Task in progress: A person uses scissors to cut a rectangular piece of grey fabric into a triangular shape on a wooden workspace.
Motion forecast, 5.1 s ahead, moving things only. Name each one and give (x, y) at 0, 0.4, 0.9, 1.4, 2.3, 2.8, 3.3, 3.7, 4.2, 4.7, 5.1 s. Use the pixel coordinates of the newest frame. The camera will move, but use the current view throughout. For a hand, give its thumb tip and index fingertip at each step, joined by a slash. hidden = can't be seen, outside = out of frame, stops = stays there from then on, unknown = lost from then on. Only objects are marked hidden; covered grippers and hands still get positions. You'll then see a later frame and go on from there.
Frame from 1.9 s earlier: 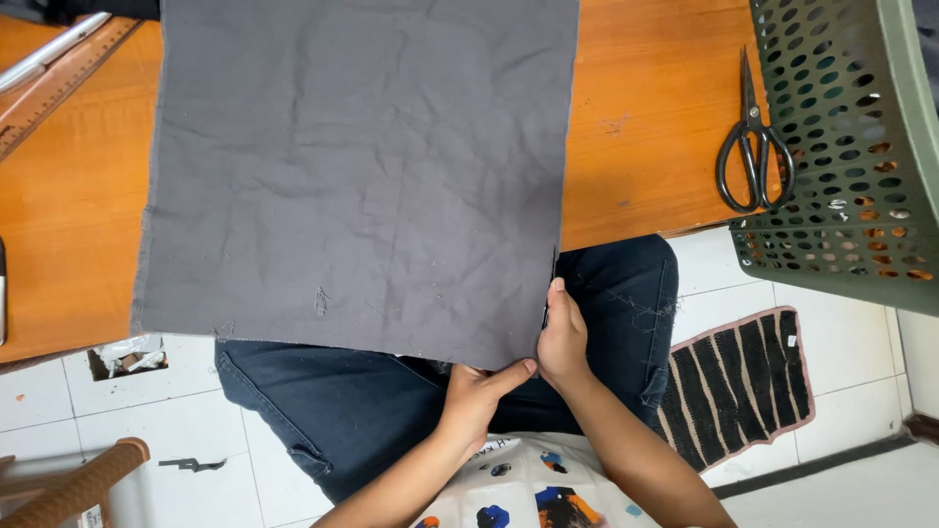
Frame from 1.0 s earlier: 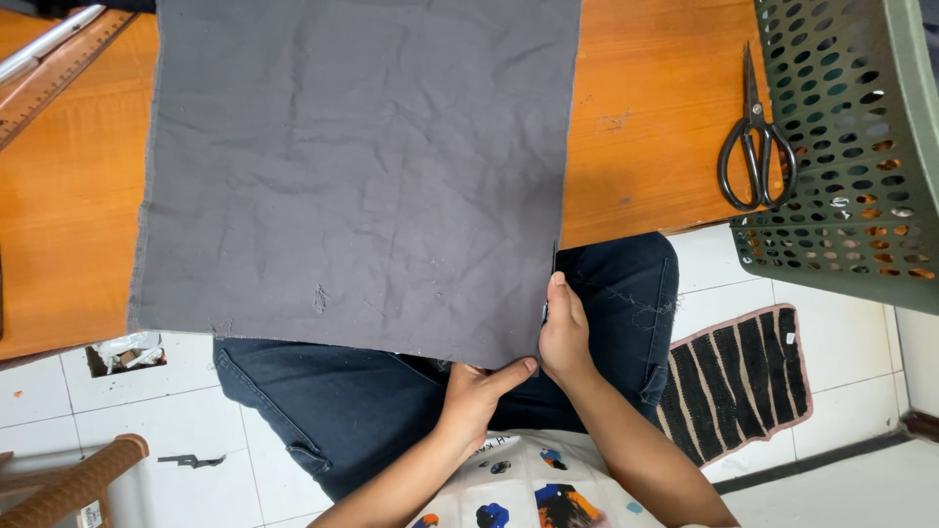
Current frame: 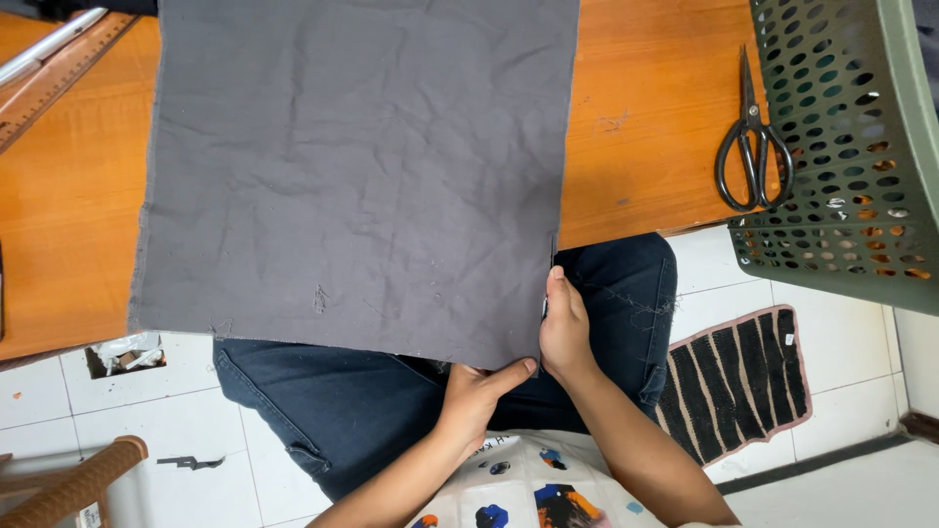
grey fabric piece: (355, 166) (353, 165) (341, 145) (315, 161) (305, 165) (296, 168) (300, 169) (294, 170) (293, 172) (294, 167) (292, 164)
small metal thread snips: (549, 276) (550, 293) (581, 308) (592, 271) (570, 271) (582, 270) (539, 313) (534, 300) (578, 284) (514, 312) (516, 302)
left hand: (533, 362)/(524, 330) (529, 362)/(527, 335) (486, 269)/(472, 223) (390, 238)/(343, 175) (502, 248)/(482, 169) (486, 270)/(472, 183) stops
right hand: (560, 268)/(520, 275) (564, 286)/(542, 320) (598, 303)/(568, 317) (560, 269)/(570, 280) (528, 264)/(556, 282) (538, 262)/(567, 280) (491, 292)/(522, 310) (503, 259)/(523, 293) (552, 263)/(565, 292) (516, 293)/(505, 326) (524, 287)/(508, 324)

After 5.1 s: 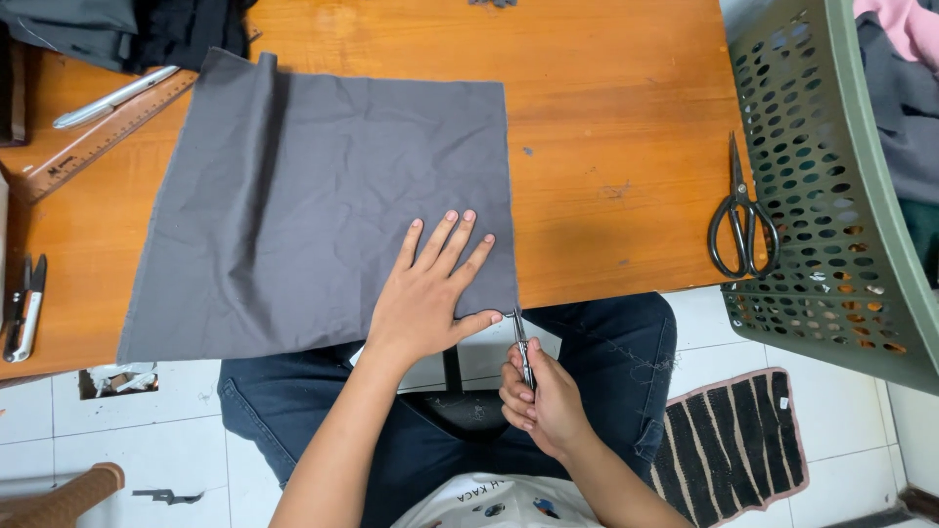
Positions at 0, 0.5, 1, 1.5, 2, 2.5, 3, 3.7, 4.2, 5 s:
small metal thread snips: (524, 351) (522, 343) (526, 346) (527, 349) (525, 349) (524, 347) (521, 340) stops
left hand: (503, 315)/(491, 237) (503, 315)/(491, 236) (488, 322)/(494, 324) (480, 313)/(490, 313) (484, 308)/(492, 309) (477, 311)/(493, 310) (493, 308)/(494, 296) (491, 252)/(462, 200) (489, 253)/(462, 199) unknown

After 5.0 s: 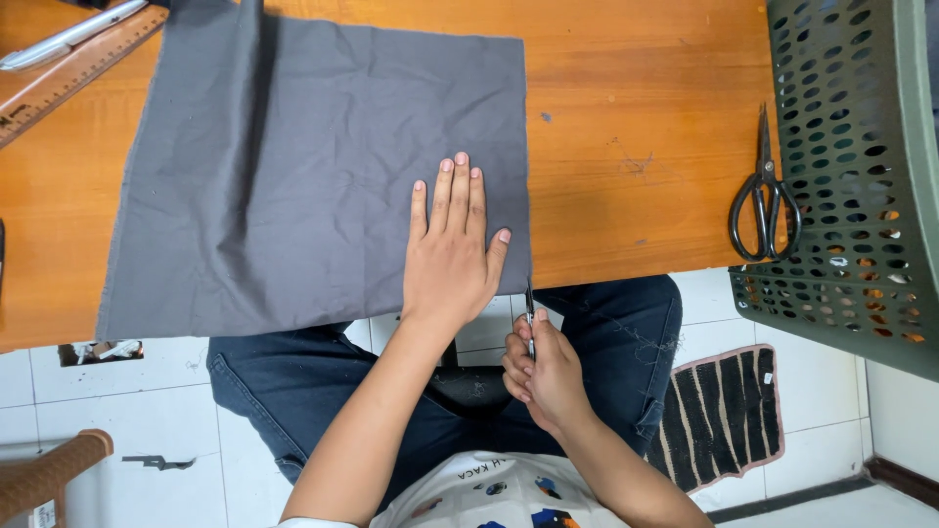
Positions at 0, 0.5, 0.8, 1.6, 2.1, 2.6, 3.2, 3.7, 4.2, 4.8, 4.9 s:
small metal thread snips: (530, 315) (530, 306) (530, 303) (530, 304) (530, 304) (529, 303) (530, 301) (530, 296) stops
right hand: (541, 309)/(521, 336) (542, 300)/(519, 328) (542, 294)/(520, 323) (543, 299)/(521, 326) (543, 298)/(520, 326) (543, 298)/(520, 325) (543, 295)/(521, 325) (542, 290)/(521, 319) (542, 290)/(521, 318) (544, 281)/(522, 313) (544, 281)/(522, 312)

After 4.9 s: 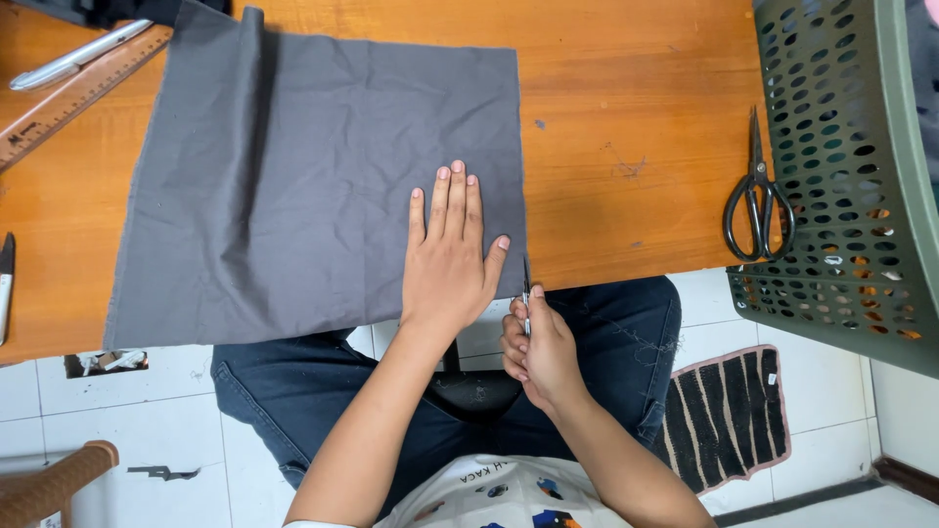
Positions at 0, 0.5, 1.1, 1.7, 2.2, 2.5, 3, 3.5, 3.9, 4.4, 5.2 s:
grey fabric piece: (326, 180) (326, 181) (319, 206) (310, 205) stops
small metal thread snips: (525, 293) (526, 293) (528, 322) (524, 317) (524, 317) (523, 317) (523, 316) (522, 315) (521, 315) (523, 314) (522, 304)
right hand: (541, 284)/(519, 315) (538, 286)/(518, 316) (542, 315)/(522, 347) (539, 308)/(518, 339) (538, 308)/(517, 339) (538, 312)/(516, 343) (536, 312)/(514, 341) (536, 313)/(513, 342) (536, 313)/(512, 342) (534, 313)/(513, 343) (536, 301)/(514, 332)

